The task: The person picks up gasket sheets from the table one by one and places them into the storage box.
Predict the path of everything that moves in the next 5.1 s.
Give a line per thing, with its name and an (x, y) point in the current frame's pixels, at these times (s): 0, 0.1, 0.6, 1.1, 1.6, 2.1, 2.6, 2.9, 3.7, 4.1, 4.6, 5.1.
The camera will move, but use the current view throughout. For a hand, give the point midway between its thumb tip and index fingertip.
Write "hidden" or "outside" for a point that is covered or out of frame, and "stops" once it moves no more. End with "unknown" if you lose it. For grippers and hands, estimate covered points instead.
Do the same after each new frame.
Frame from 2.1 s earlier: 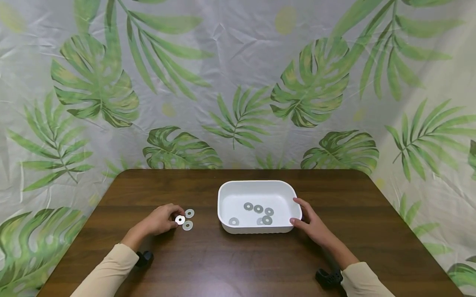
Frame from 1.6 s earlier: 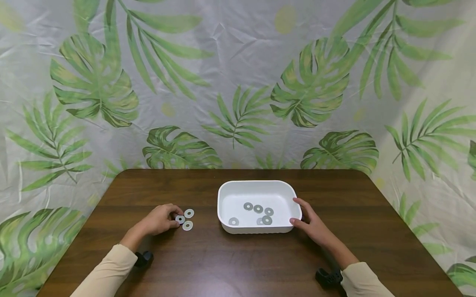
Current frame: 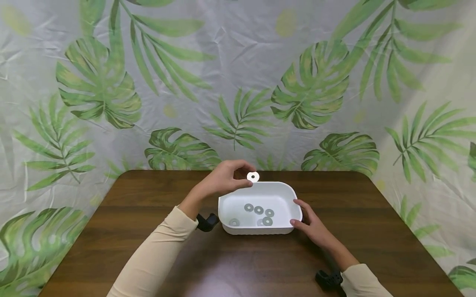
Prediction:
round metal gasket: (253, 177) (256, 179) (265, 182) (274, 186) (282, 194) (284, 196) hidden hidden hidden hidden hidden hidden
left hand: (256, 178) (261, 180) (269, 183) (279, 186) (285, 195) (288, 197) (263, 195) (228, 203) (190, 211) (192, 212) stops

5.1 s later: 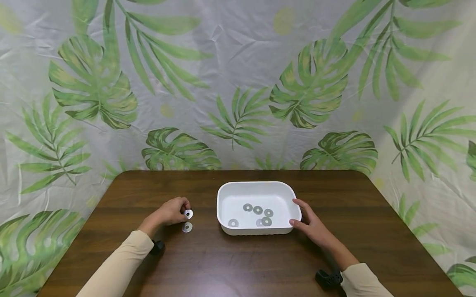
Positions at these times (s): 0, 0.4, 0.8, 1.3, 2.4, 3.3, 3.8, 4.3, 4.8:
round metal gasket: (188, 214) (188, 214) (188, 214) (187, 213) (209, 192) (231, 190) (247, 196) stops
left hand: (192, 214) (192, 214) (194, 215) (193, 213) (214, 192) (236, 190) (252, 198) (254, 200) (254, 201)

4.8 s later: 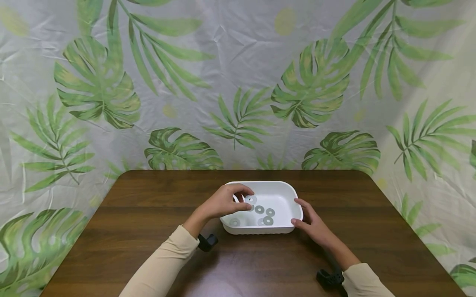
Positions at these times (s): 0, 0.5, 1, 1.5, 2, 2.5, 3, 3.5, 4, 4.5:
round metal gasket: (250, 199) (248, 224) stops
left hand: (256, 201) (252, 198) (227, 201) (201, 219) (194, 226) stops

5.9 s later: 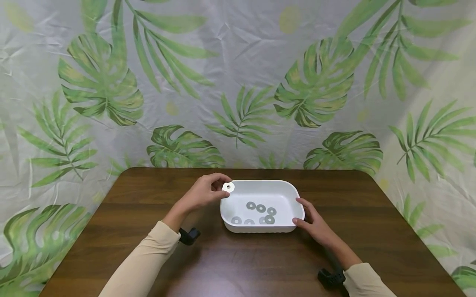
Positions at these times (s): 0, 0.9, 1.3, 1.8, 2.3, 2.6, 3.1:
round metal gasket: (228, 187) (243, 179) (244, 184) (238, 184) (235, 199) (234, 208) (234, 208)
left hand: (233, 187) (248, 180) (249, 184) (243, 185) (242, 182) (234, 179) (214, 201)

